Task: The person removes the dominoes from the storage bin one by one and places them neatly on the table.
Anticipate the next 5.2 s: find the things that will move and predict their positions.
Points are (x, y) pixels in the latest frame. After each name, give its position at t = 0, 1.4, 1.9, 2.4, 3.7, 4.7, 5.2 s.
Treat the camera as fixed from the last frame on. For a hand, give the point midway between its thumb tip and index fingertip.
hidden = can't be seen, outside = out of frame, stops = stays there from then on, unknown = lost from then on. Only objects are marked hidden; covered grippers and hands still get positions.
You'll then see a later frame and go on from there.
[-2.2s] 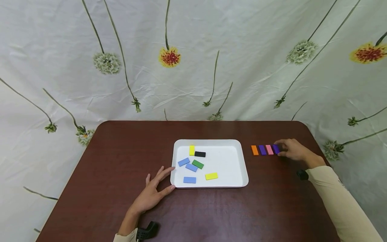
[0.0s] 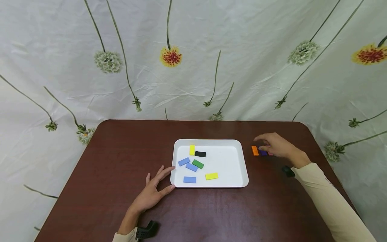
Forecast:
black domino: (201, 154) (201, 154) (201, 154) (201, 155) (205, 155) (220, 147) (241, 143)
right hand: (249, 145) (202, 149) (193, 154) (193, 155) (197, 157) (212, 147) (233, 144)

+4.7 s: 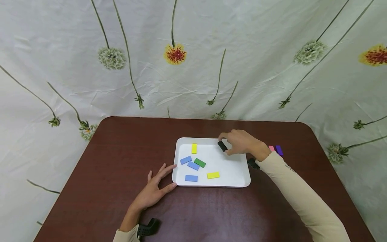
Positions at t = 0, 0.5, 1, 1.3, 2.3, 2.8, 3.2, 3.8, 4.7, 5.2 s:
black domino: (223, 146) (244, 143) (264, 144) (276, 145) (286, 149) (286, 149) (286, 149) (286, 149) hidden hidden
right hand: (214, 146) (235, 144) (257, 145) (267, 146) (279, 150) (278, 150) (279, 150) (278, 150) (269, 145) (257, 143)

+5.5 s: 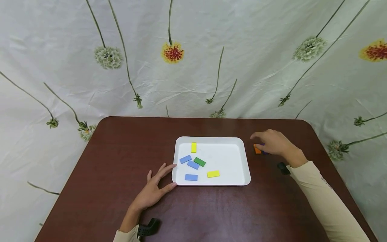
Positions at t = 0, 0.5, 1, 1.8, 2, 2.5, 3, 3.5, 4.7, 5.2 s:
green domino: (200, 162) (200, 162) (200, 162) (200, 162) (200, 162) (203, 158) (212, 152) (226, 145) (259, 156) (260, 160)
right hand: (245, 143) (219, 152) (202, 157) (193, 161) (193, 161) (196, 158) (205, 152) (219, 146) (253, 157) (254, 160)

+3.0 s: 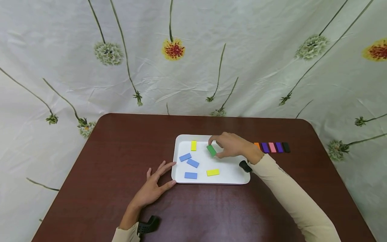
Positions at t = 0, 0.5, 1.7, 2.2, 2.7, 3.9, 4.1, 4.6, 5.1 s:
green domino: (212, 151) (226, 143) (259, 155) stops
right hand: (205, 151) (219, 144) (253, 156) (254, 159) (254, 160) (234, 155) (225, 157) (209, 169) (208, 169)

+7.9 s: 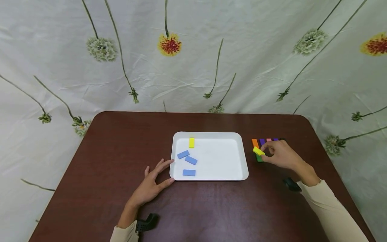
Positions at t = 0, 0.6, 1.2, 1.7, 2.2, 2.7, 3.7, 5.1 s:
yellow domino: (259, 152) (270, 156) (268, 155) (267, 155) (267, 155) (267, 154) hidden (267, 154)
right hand: (254, 155) (264, 158) (261, 158) (260, 158) (260, 158) (262, 157) (231, 143) (185, 159)

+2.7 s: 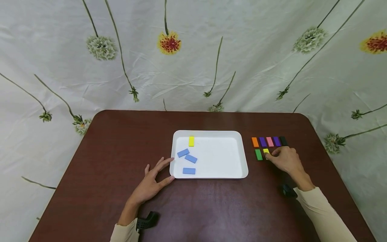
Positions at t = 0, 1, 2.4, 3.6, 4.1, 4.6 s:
light blue domino: (191, 159) (191, 159) (191, 159) (192, 156) (204, 147) (234, 140)
right hand: (262, 155) (231, 141) (185, 157) (185, 157) (197, 148) (225, 141)

